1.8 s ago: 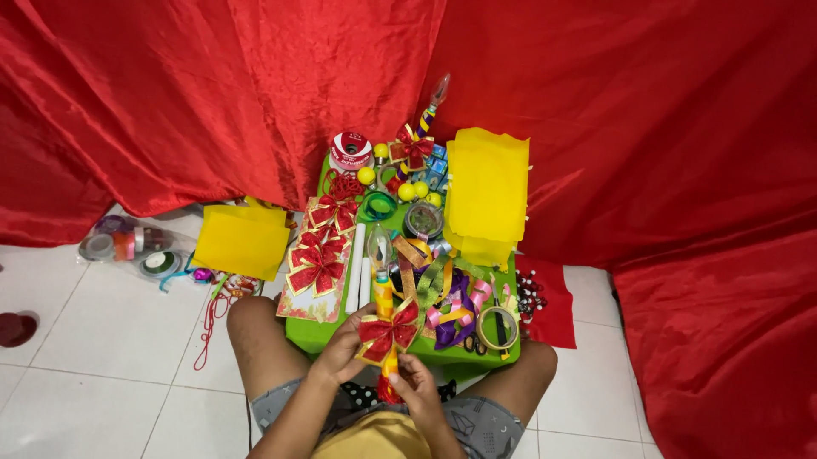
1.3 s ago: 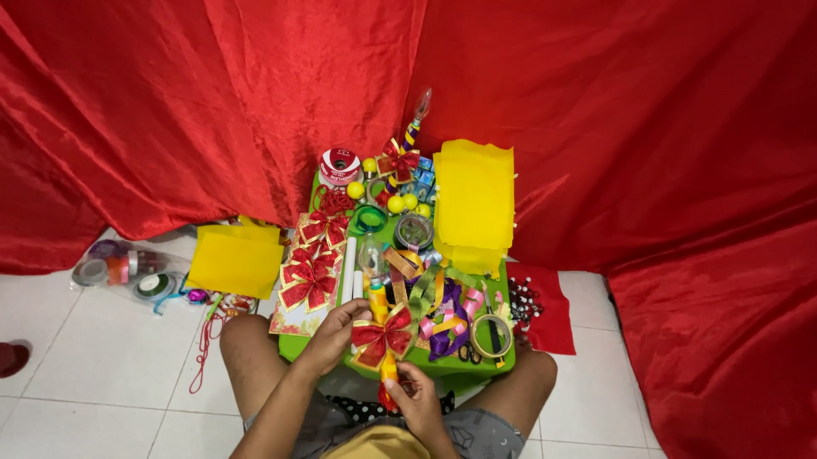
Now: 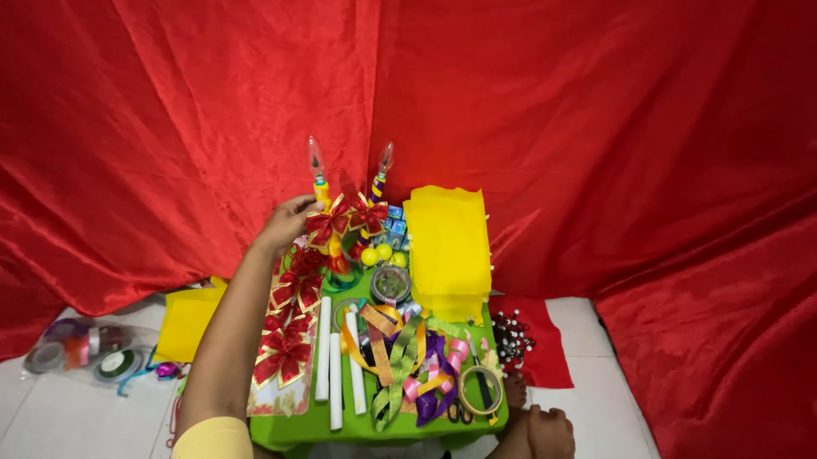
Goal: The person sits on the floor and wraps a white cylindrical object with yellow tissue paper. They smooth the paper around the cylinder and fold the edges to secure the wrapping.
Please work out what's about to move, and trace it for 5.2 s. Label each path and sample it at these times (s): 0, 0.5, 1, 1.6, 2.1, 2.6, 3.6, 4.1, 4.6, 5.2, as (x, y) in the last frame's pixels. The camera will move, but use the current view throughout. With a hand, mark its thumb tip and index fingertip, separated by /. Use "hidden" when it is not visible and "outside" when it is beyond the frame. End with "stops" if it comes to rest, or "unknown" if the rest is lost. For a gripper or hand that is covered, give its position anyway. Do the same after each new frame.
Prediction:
yellow decorative candle with red bow: (327, 217) (338, 208) (343, 200) (347, 196) (348, 196) (342, 192) stops
left hand: (323, 205)/(323, 196) (335, 201)/(338, 194) (340, 195)/(345, 191) (343, 192)/(348, 186) (337, 183)/(346, 186) (281, 215)/(293, 223) (231, 437)/(196, 413) (284, 380)/(284, 363) (313, 379)/(311, 365) (310, 381)/(311, 371)
right hand: (540, 406)/(552, 414) (527, 399)/(533, 403) (529, 400)/(534, 404) (529, 399)/(533, 404) (530, 400)/(532, 405) (528, 397)/(528, 403) (505, 413)/(539, 403) (461, 411)/(466, 396) outside (320, 409)/(320, 394)

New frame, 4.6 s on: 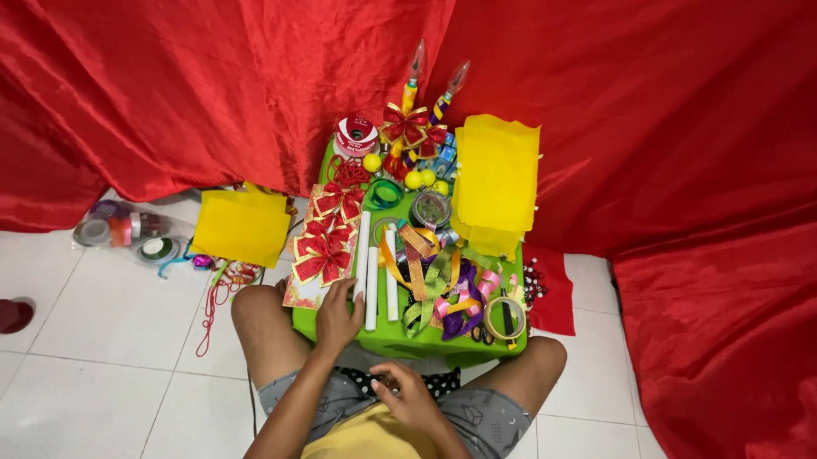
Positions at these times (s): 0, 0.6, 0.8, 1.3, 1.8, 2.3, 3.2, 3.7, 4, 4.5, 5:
white tube: (391, 275) (391, 275) (391, 275) (389, 273) (407, 286) (414, 326) (395, 338) (364, 310) (354, 308) (365, 321) (373, 343)
left hand: (360, 294)/(358, 281) (358, 296)/(358, 287) (357, 294)/(358, 288) (355, 295)/(356, 291) (356, 296)/(357, 292) (350, 302)/(353, 295) (395, 337)/(400, 316) (346, 309)/(349, 291) (335, 310)/(338, 292) (346, 327)/(352, 304) (366, 351)/(373, 330)
right hand: (373, 382)/(370, 373) (367, 321)/(367, 308) (374, 308)/(379, 296) (385, 297)/(397, 282) (427, 297)/(409, 295) (411, 355)/(414, 332) (408, 367)/(403, 354) (422, 369)/(421, 338) (415, 366)/(414, 343) (429, 353)/(432, 337) (427, 349)/(426, 341)

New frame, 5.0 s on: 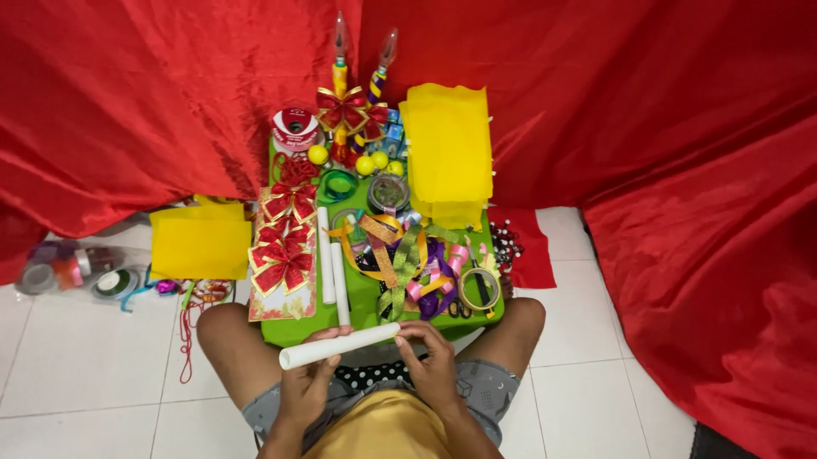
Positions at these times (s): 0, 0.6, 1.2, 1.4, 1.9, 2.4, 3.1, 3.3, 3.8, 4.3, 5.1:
white tube: (340, 346) (310, 335) (310, 336) (310, 336) (305, 337) (309, 336) (312, 333) (314, 333) (315, 332) (346, 331) (355, 331)
left hand: (335, 355)/(338, 332) (311, 346)/(310, 323) (311, 347)/(307, 325) (311, 347)/(307, 324) (306, 346)/(304, 325) (310, 346)/(306, 322) (312, 344)/(308, 322) (313, 343)/(311, 320) (315, 342)/(312, 320) (327, 341)/(350, 323) (285, 339)/(318, 311)
right hand: (397, 340)/(396, 332) (380, 343)/(379, 338) (378, 344)/(368, 335) (379, 345)/(369, 335) (420, 324)/(420, 321) (464, 289)/(467, 293) (459, 295)/(463, 298) (460, 288)/(463, 298) (455, 295)/(463, 279) (375, 363)/(367, 357) (378, 357)/(359, 359)

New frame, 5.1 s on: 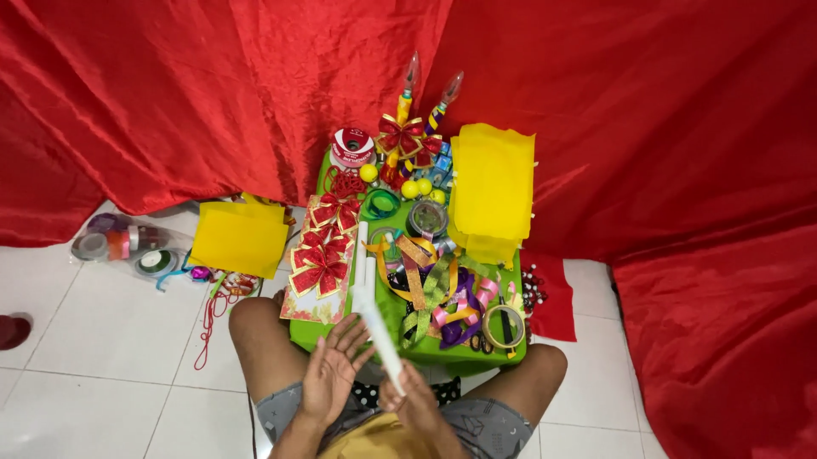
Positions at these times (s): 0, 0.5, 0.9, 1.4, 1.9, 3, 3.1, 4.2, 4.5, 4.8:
white tube: (382, 342) (347, 340) (330, 346) (331, 349) (315, 351) (220, 333) (219, 332) (348, 351) (375, 356) (387, 359)
orange-yellow satin ribbon: (391, 289) (391, 289) (386, 281) (417, 273) (357, 336) (338, 342) (341, 340) (380, 336) (395, 347) (411, 353)
left hand: (321, 336)/(353, 315) (353, 336)/(362, 326) (341, 344)/(343, 336) (351, 347)/(350, 344) (343, 347)/(338, 342) (254, 313)/(242, 320) (252, 312)/(239, 319) (385, 367)/(376, 359) (402, 374)/(396, 368) (416, 380)/(407, 373)
right hand: (401, 372)/(381, 370) (396, 332)/(389, 331) (383, 306)/(386, 301) (426, 287)/(420, 268) (364, 366)/(355, 359) (425, 377)/(428, 375) (433, 374)/(435, 371) (385, 370)/(381, 348) (398, 360)/(393, 352) (413, 356)/(409, 352)

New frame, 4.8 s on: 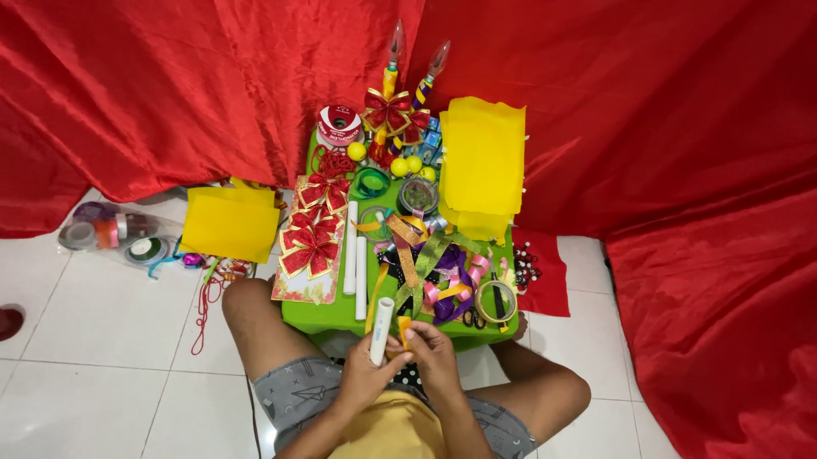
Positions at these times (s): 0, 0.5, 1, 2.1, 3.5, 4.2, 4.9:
white tube: (380, 337) (390, 347) (391, 348) (313, 297) (309, 297) (330, 273) (337, 282)
orange-yellow satin ribbon: (403, 330) (404, 319) (406, 310) (406, 247) (423, 250) stops
yellow tissue paper sheet: (485, 158) (485, 158) (485, 158) (485, 158) (495, 151) (488, 257) (408, 294)
left hand: (409, 356)/(401, 349) (398, 346)/(403, 336) (402, 350)/(403, 342) (308, 283)/(325, 292) (307, 285)/(320, 285) (334, 284)/(320, 271) (376, 323)/(376, 312)
right hand: (405, 332)/(402, 330) (405, 319)/(404, 316) (404, 309)/(410, 310) (425, 234)/(423, 229) (486, 171)/(492, 157) (520, 307)/(532, 286) (447, 277)/(451, 271)

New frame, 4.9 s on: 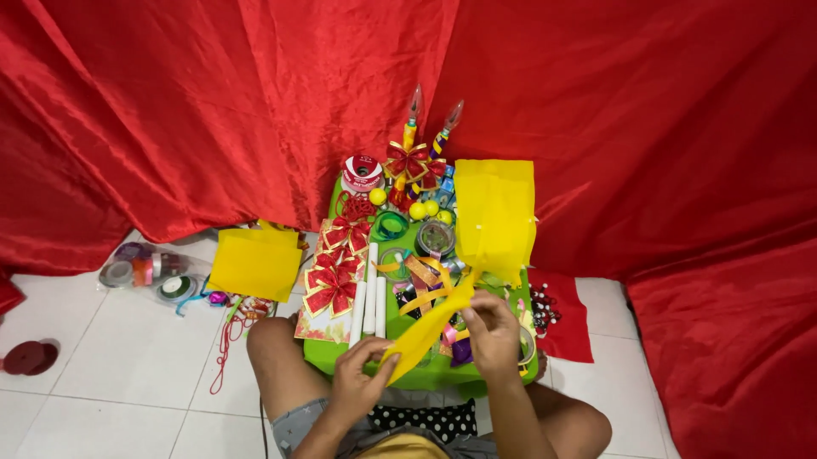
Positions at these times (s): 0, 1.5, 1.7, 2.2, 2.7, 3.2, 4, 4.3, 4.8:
yellow tissue paper sheet: (426, 330) (404, 357) (403, 357) (370, 344) (367, 343) (373, 352) (387, 346) (439, 385) (407, 391)
left hand: (396, 358)/(396, 348) (395, 355)/(401, 345) (391, 355)/(399, 347) (321, 345)/(329, 342) (327, 344)/(333, 338) (331, 341)/(337, 337) (333, 347)/(339, 334) (378, 369)/(358, 319) (406, 370)/(406, 362)
right hand: (464, 313)/(468, 308) (405, 355)/(406, 356) (407, 355)/(406, 356) (492, 315)/(486, 313) (528, 314)/(528, 313) (539, 338)/(526, 313) (433, 336)/(428, 320) (424, 385)/(431, 391) (419, 391)/(412, 365)

